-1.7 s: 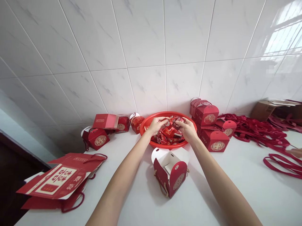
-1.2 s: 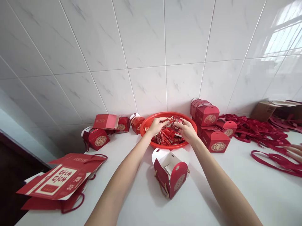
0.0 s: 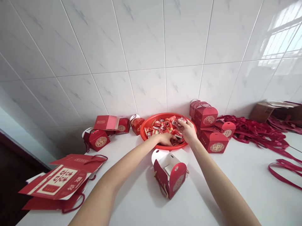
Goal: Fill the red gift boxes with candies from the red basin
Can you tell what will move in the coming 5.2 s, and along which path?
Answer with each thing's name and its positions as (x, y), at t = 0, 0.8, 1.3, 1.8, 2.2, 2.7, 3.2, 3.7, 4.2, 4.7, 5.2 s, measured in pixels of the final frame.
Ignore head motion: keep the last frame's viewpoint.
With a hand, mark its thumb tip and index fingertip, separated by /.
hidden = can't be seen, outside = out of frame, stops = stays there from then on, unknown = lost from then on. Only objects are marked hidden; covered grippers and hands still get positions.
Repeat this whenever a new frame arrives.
handful of red wrapped candies: (178, 124) (179, 124) (179, 124) (179, 124) (179, 124) (179, 124) (176, 125) (175, 127) (175, 128) (173, 129) (176, 128)
left hand: (171, 148)/(179, 146) (169, 149)/(177, 150) (170, 140)/(176, 138) (169, 131)/(173, 123) (169, 129)/(173, 123) (171, 124)/(171, 119) (165, 126)/(165, 123) (165, 127)/(164, 121) (166, 127)/(167, 124) (169, 130)/(167, 131) (157, 119)/(164, 125)
right hand: (177, 119)/(180, 119) (177, 119)/(179, 120) (178, 119)/(180, 120) (178, 119)/(180, 119) (178, 119)/(180, 120) (177, 120)/(179, 120) (172, 126)/(173, 121) (174, 131)/(169, 122) (173, 132)/(168, 120) (171, 133)/(166, 124) (171, 128)/(169, 126)

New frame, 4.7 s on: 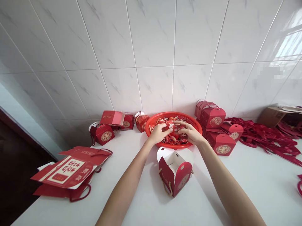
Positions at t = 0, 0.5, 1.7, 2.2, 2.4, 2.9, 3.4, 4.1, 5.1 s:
red gift box with round gold emblem and cord handles: (175, 172) (175, 172) (175, 172) (175, 172) (175, 172) (175, 172) (175, 172) (175, 175) (174, 183)
handful of red wrapped candies: (181, 128) (185, 128) (174, 164) (174, 164) (174, 164) (174, 164) (174, 164) hidden hidden
left hand: (175, 129)/(173, 130) (164, 117)/(170, 123) (170, 137)/(175, 132) (168, 129)/(170, 128) (168, 129)/(170, 128) (168, 130)/(171, 129) (169, 129)/(171, 129) (165, 162)/(170, 155) (172, 172)/(168, 171)
right hand: (178, 133)/(173, 123) (178, 127)/(176, 125) (175, 143)/(173, 144) (180, 130)/(176, 132) (175, 140)/(175, 145) (173, 142)/(175, 146) (180, 136)/(181, 143) (183, 162)/(190, 157) (180, 178)/(187, 172)

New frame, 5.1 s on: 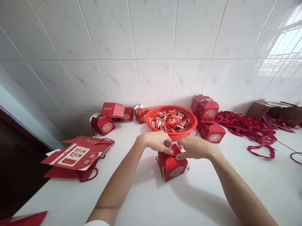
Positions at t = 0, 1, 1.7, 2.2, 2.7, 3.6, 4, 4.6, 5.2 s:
red gift box with round gold emblem and cord handles: (172, 163) (176, 163) (242, 131) (219, 122) stops
red gift box with cream double-happiness label: (113, 110) (113, 110) (113, 110) (113, 110) (113, 110) (113, 110) hidden hidden (156, 118)
left hand: (170, 154)/(167, 153) (177, 156)/(170, 152) (170, 130)/(169, 131) (170, 130)/(169, 131) (169, 130)/(170, 132) (127, 102)/(125, 97) unknown
right hand: (177, 158)/(183, 154) (174, 162)/(177, 152) (234, 123)/(243, 124) (219, 118)/(228, 118) (226, 115)/(225, 113) (161, 180)/(155, 178) (161, 179)/(155, 178) (161, 179)/(155, 179) (175, 153)/(173, 148)

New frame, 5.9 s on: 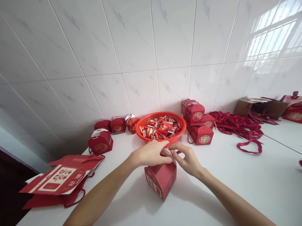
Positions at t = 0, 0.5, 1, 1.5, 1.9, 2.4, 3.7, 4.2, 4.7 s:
red gift box with cream double-happiness label: (161, 176) (160, 175) (161, 172) (162, 168) (166, 166) (172, 165) stops
left hand: (171, 159)/(168, 152) (157, 165)/(164, 157) (154, 152)/(157, 153) unknown
right hand: (172, 149)/(168, 151) (166, 167)/(159, 160) (168, 159)/(173, 164) (174, 167)/(165, 146) (176, 159)/(168, 146) (183, 156)/(173, 147) (166, 125)/(167, 126) (166, 122)/(166, 126) (165, 129)/(166, 129)

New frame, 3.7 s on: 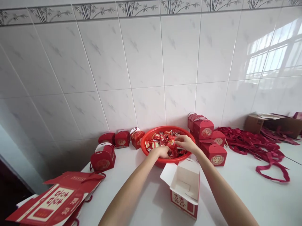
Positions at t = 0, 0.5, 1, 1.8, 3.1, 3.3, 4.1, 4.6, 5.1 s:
left hand: (168, 161)/(169, 160) (172, 141)/(174, 140) (170, 139)/(174, 139) (172, 160)/(176, 158) (170, 138)/(171, 139) (170, 138)/(171, 136) (174, 145)/(174, 135) (173, 157)/(178, 154) (177, 158)/(182, 152)
right hand: (174, 141)/(175, 143) (175, 138)/(174, 142) (173, 146)/(173, 146) (182, 134)/(186, 136) (179, 136)/(179, 135) (179, 137)/(179, 136) (180, 134)/(180, 134) stops

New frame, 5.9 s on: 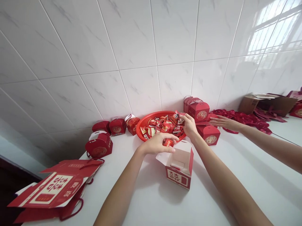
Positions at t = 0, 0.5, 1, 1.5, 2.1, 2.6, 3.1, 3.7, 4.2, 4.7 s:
red gift box with cream double-happiness label: (178, 166) (178, 167) (178, 169) (178, 167) (182, 171) (178, 170) (178, 170) (173, 169) (169, 166) (199, 134)
red candy packet: (168, 143) (176, 168) (176, 168) (176, 168) hidden hidden hidden hidden hidden hidden
small bunch of dark red wrapped candies: (177, 117) (176, 118) (178, 142) (179, 171) hidden hidden hidden hidden hidden hidden
left hand: (176, 151)/(180, 141) (168, 157)/(169, 154) (167, 166)/(163, 155) (167, 172)/(163, 155) (180, 184)/(183, 170) (178, 168)/(169, 165) unknown
right hand: (179, 115)/(180, 116) (176, 118)/(176, 119) (174, 149)/(174, 151) (187, 154)/(178, 141) (183, 164)/(183, 147) (186, 160)/(184, 152) (182, 166)/(181, 162) (167, 176)/(170, 159) (165, 174)/(166, 158) (199, 132)/(206, 126)

